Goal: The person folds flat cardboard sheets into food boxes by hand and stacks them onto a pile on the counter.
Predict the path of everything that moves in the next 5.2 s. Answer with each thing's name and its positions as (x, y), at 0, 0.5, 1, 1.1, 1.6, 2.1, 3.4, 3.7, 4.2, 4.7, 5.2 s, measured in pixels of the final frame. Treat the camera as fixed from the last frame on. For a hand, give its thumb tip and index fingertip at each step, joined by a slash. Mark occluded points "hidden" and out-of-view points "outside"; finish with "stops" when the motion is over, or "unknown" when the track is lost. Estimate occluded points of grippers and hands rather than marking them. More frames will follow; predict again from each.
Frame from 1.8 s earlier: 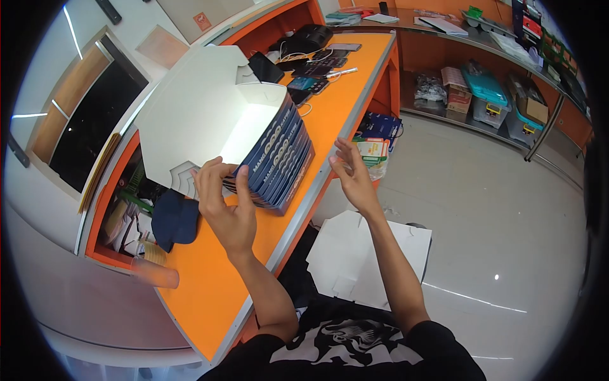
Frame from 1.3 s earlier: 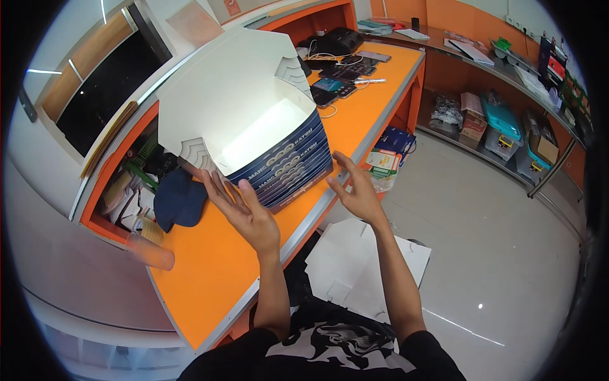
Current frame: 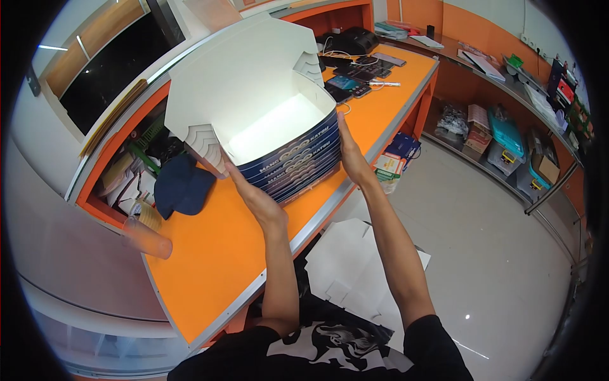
stack of nested blue and white food boxes: (280, 143) (277, 142) (276, 135) (276, 136) (272, 134) (272, 135) (247, 126) (252, 122) (271, 133) (282, 133) (280, 136)
left hand: (226, 167)/(230, 146) (223, 169)/(224, 148) (258, 153)/(255, 145) (259, 152)/(258, 152) (280, 144)/(261, 160) (244, 144)/(231, 142) (243, 174)/(216, 153) (262, 161)/(223, 143) (255, 148)/(235, 140) (256, 148)/(246, 160) (256, 151)/(248, 161)
right hand: (341, 112)/(329, 111) (345, 109)/(334, 96) (410, 230)/(410, 219) (394, 191)/(390, 175) (295, 97)/(293, 97) (303, 78)/(308, 72) (237, 162)/(253, 157) (241, 156)/(262, 154) (296, 97)/(297, 85) (331, 110)/(333, 112) (330, 109)/(328, 111)

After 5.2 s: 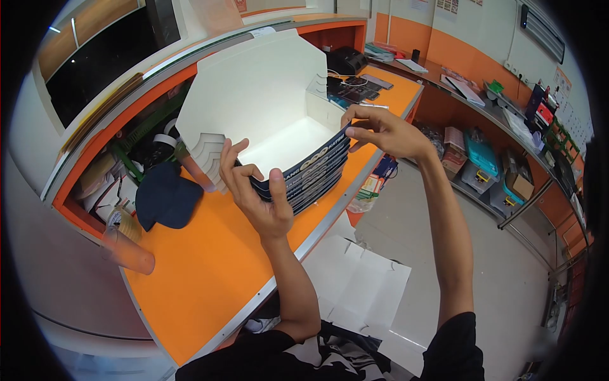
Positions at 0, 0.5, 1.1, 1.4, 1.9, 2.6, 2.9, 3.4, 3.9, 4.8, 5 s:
foldable blue, orange and white cardboard box: (358, 286) (358, 286) (358, 286) (358, 287) (360, 286) (360, 284) (363, 281) (377, 269) (398, 287) (358, 281) (348, 279)
left hand: (276, 168)/(263, 178) (277, 165)/(273, 172) (349, 276)/(337, 255) (325, 276)/(305, 260) (328, 277)/(311, 261) (334, 277)/(321, 260) (337, 277)/(327, 260) (343, 263)/(350, 266) (386, 301)/(379, 274) unknown
right hand: (346, 131)/(340, 132) (349, 122)/(337, 123) (397, 299)/(418, 289) (385, 316)/(403, 306) (392, 313)/(402, 306) (392, 312)/(404, 304) (396, 311)/(405, 301) (404, 307)/(414, 297) (387, 301)/(402, 289) unknown

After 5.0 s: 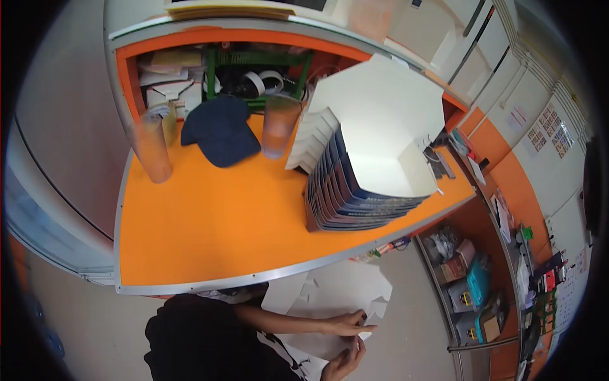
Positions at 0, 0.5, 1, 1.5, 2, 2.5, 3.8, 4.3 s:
foldable blue, orange and white cardboard box: (328, 310) (363, 302) (375, 312) (374, 307) (388, 309) (397, 317) (374, 313) (370, 316)
left hand: (374, 326)/(364, 325) (356, 318)/(362, 317) (365, 330)/(368, 332) (364, 335)/(361, 340) (381, 343)/(378, 349) (387, 352)/(386, 353) (348, 313)/(346, 317) (342, 311)/(341, 315)
right hand: (344, 351)/(354, 339) (351, 355)/(358, 356) (339, 356)/(354, 350) (347, 352)/(359, 348) (364, 359)/(376, 356) (374, 357)/(394, 354) (325, 341)/(341, 333) (337, 333)/(345, 330)

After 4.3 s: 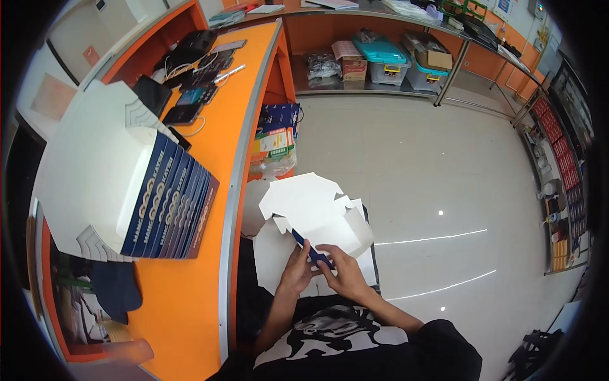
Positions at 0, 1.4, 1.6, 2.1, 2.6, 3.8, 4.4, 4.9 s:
foldable blue, orange and white cardboard box: (319, 219) (313, 213) (315, 216) (315, 210) (346, 233) (346, 230) (338, 237) (309, 249)
left hand: (304, 241)/(314, 238) (321, 254)/(312, 241) (321, 255)/(315, 242) (333, 255)/(313, 234) (346, 264)/(323, 233) (336, 263)/(307, 232) (331, 261)/(299, 234) (285, 257)/(275, 245)
right hand: (320, 264)/(320, 254) (330, 261)/(339, 264) (327, 260)/(337, 263) (331, 271)/(334, 256) (345, 235)/(350, 233) (341, 244)/(344, 244) (319, 253)/(325, 238) (355, 231)/(357, 226)

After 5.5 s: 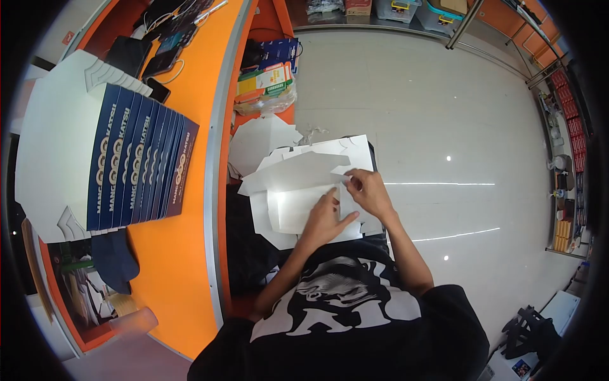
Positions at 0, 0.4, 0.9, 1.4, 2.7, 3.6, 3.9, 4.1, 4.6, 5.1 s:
stack of nested blue and white food boxes: (122, 157) (122, 157) (122, 157) (122, 157) (122, 157) (122, 157) (122, 157) (122, 176) (120, 183) (123, 187)
foldable blue, orange and white cardboard box: (297, 195) (305, 190) (303, 191) (304, 192) (307, 196) (332, 18) (69, 96) (71, 124) (77, 105) (55, 211)
left hand: (347, 209)/(332, 193) (340, 209)/(338, 204) (337, 209)/(340, 202) (342, 210)/(339, 194) (275, 195)/(265, 187) (141, 252)/(91, 242) (100, 218)/(85, 225) (101, 218)/(90, 223) (96, 228)/(76, 238) (98, 222)/(65, 237)
right hand: (349, 184)/(348, 178) (345, 193)/(346, 190) (337, 196)/(340, 198) (336, 199)/(339, 203) (342, 195)/(345, 196) outside (61, 79)/(63, 70) (64, 98)/(67, 92) (75, 84)/(76, 76) (48, 223)/(42, 196)

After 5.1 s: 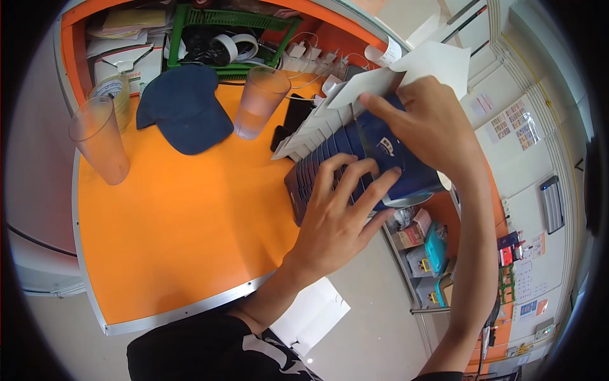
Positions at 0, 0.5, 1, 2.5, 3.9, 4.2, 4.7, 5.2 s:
stack of nested blue and white food boxes: (324, 162) (333, 173) (344, 169) (334, 182) (337, 175) (337, 174) (324, 167) (319, 143)
foldable blue, orange and white cardboard box: (400, 143) (413, 165) (418, 174) (412, 164) (422, 163) (430, 171) (438, 167) (442, 181)
left hand: (388, 211)/(395, 170) (402, 226)/(398, 201) (406, 227)/(391, 198) (408, 228)/(394, 203) (410, 233)/(398, 210) (405, 231)/(399, 216) (398, 231)/(395, 221) (398, 228)/(391, 217)
right hand: (380, 105)/(410, 119) (402, 134)/(417, 130) (408, 141)/(425, 137) (408, 158)/(421, 153) (415, 176)/(432, 171) (422, 214)/(434, 213) (415, 216)/(425, 207) (408, 223)/(412, 207)

